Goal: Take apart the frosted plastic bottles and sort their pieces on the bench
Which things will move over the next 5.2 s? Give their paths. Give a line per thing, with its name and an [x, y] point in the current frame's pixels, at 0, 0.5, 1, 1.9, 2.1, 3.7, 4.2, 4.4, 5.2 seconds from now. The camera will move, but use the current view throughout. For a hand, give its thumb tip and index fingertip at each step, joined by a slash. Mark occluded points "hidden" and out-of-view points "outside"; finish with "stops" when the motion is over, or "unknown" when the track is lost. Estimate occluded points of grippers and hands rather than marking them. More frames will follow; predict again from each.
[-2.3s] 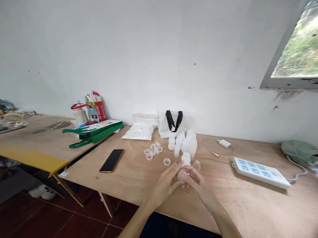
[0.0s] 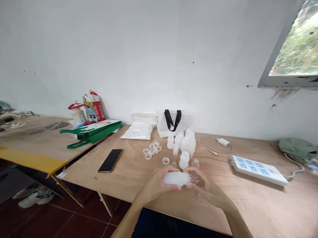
frosted plastic bottle: [175, 178] [177, 176] [176, 179] [176, 175] [175, 178] [169, 171] [171, 175] stops
screw collar with fitted teat: [189, 178] [189, 173] [188, 176] [187, 172] hidden [180, 170] [183, 176] stops
left hand: [183, 189]/[180, 173] [183, 185]/[181, 170] [182, 181]/[183, 173] [184, 182]/[182, 169] [184, 182]/[184, 173] [176, 179]/[171, 167] [177, 184]/[174, 168] [179, 186]/[175, 171] [181, 184]/[175, 171]
right hand: [188, 181]/[183, 174] [186, 180]/[183, 169] [186, 180]/[179, 171] [185, 170]/[181, 168] unknown

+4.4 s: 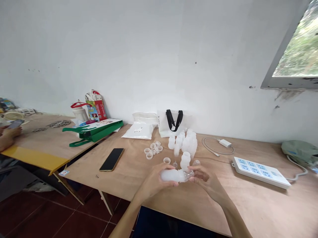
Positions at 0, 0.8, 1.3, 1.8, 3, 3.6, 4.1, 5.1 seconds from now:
frosted plastic bottle: [172, 175] [173, 176] [187, 176] [227, 171] stops
screw collar with fitted teat: [183, 176] [185, 176] [196, 172] [232, 165] [232, 162] stops
clear dome cap: [189, 175] [191, 176] [200, 170] [235, 161] [234, 158] stops
translucent screw ring: [167, 161] [167, 161] [167, 161] [167, 161] [167, 161] [168, 159] [169, 165] [172, 181]
clear silicone teat: [175, 163] [175, 163] [175, 163] [175, 163] [175, 163] [175, 163] [177, 168] [179, 179]
left hand: [180, 186]/[176, 171] [182, 184]/[177, 171] [188, 183]/[188, 173] [184, 192]/[185, 181] [166, 172]/[173, 167] [173, 172]/[176, 160] [175, 167]/[174, 168] [174, 184]/[173, 183]
right hand: [191, 180]/[188, 170] [190, 181]/[192, 175] [190, 181]/[188, 165] [224, 166]/[231, 163] [183, 182]/[177, 179] [182, 182]/[177, 179] [182, 182]/[177, 178] [183, 178]/[181, 183]

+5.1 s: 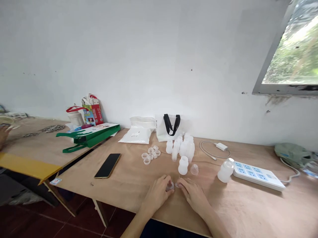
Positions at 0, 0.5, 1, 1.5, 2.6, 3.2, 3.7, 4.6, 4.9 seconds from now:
translucent screw ring: [170, 186] [176, 179] [179, 182] [181, 184] [184, 182] [180, 183] [180, 183] [195, 169] [198, 166]
clear silicone teat: [177, 184] [181, 180] [181, 181] [182, 183] [184, 181] [180, 182] [180, 183] [196, 170] [200, 167]
left hand: [172, 190]/[171, 188] [177, 176]/[179, 177] [179, 179]/[183, 179] [184, 189]/[185, 185] [182, 182]/[185, 175] [181, 183]/[181, 184] [181, 181]/[182, 183] [180, 173]/[175, 165] [188, 168]/[184, 162]
right hand: [181, 183]/[179, 188] [182, 180]/[179, 180] [182, 179]/[181, 179] [181, 184]/[180, 183] [182, 180]/[180, 175] [180, 183]/[177, 180] [181, 182]/[178, 180] [200, 168]/[194, 165] [203, 167]/[200, 162]

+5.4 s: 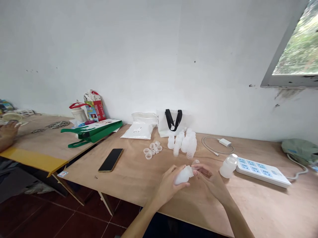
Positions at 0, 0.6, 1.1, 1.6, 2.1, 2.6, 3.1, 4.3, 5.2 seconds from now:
frosted plastic bottle: [183, 176] [174, 177] [177, 180] [173, 178] [172, 179] [173, 178] [171, 175] [169, 173] [177, 177]
translucent screw ring: [194, 170] [191, 176] [192, 179] [187, 179] [185, 179] [186, 177] [180, 174] [180, 172] [188, 175]
clear silicone teat: [196, 171] [194, 176] hidden hidden hidden hidden [186, 173] [184, 172] [193, 175]
clear dome cap: [196, 163] [196, 163] [196, 163] [196, 163] [196, 163] [196, 163] [196, 165] [185, 172] [194, 175]
left hand: [190, 184]/[187, 166] [182, 184]/[178, 173] [184, 190]/[179, 174] [180, 188]/[177, 173] [180, 189]/[175, 174] [180, 187]/[174, 175] [176, 181]/[173, 171] [176, 180]/[172, 167] [185, 188]/[179, 173]
right hand: [194, 173]/[191, 167] [190, 177]/[189, 177] [193, 172]/[198, 187] [187, 177]/[187, 182] [187, 176]/[190, 187] [187, 173]/[190, 186] [199, 172]/[195, 160] [184, 179]/[182, 169] [191, 175]/[186, 173]

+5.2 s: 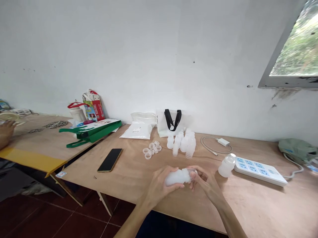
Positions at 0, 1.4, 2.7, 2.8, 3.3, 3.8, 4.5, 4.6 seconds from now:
frosted plastic bottle: [176, 177] [239, 179] stops
translucent screw ring: [187, 175] [243, 172] stops
clear dome cap: [193, 175] [246, 168] stops
clear dome cap: hidden hidden hidden hidden hidden [201, 138] [174, 172] [174, 172]
left hand: [185, 188]/[178, 172] [185, 191]/[186, 180] [175, 181]/[177, 173] [175, 181]/[177, 173] [175, 181]/[177, 174] [175, 181]/[177, 174] [175, 181]/[175, 163] [175, 181]/[177, 165]
right hand: [190, 174]/[185, 173] [248, 164]/[256, 166] [178, 184]/[175, 174] [179, 185]/[175, 173] [189, 147]/[194, 135] [194, 141]/[200, 134] [193, 145]/[196, 139] [193, 142]/[197, 137]

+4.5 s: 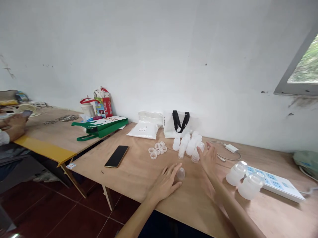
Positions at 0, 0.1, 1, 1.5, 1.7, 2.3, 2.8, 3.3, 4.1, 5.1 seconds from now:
clear dome cap: [181, 174] [181, 174] [177, 174] [184, 173] [202, 169] [204, 168] [203, 168] [197, 168] hidden [190, 167]
clear silicone teat: hidden hidden hidden hidden hidden hidden [179, 145] [183, 169] [182, 169] [177, 173]
left hand: [181, 184]/[182, 165] [181, 184]/[184, 168] [179, 182]/[179, 164] [179, 184]/[180, 170] [178, 170]/[177, 158] [184, 150]/[181, 146] [183, 146]/[179, 139] [186, 173]/[184, 168] [182, 176]/[182, 166] [179, 179]/[182, 174]
right hand: [201, 148]/[205, 143] [201, 145]/[205, 141] [177, 179]/[175, 169] [183, 177]/[181, 169] [197, 172]/[197, 163] [199, 170]/[199, 161] [199, 170]/[199, 161] [193, 172]/[192, 161] [186, 167]/[182, 167] [208, 143]/[202, 141]

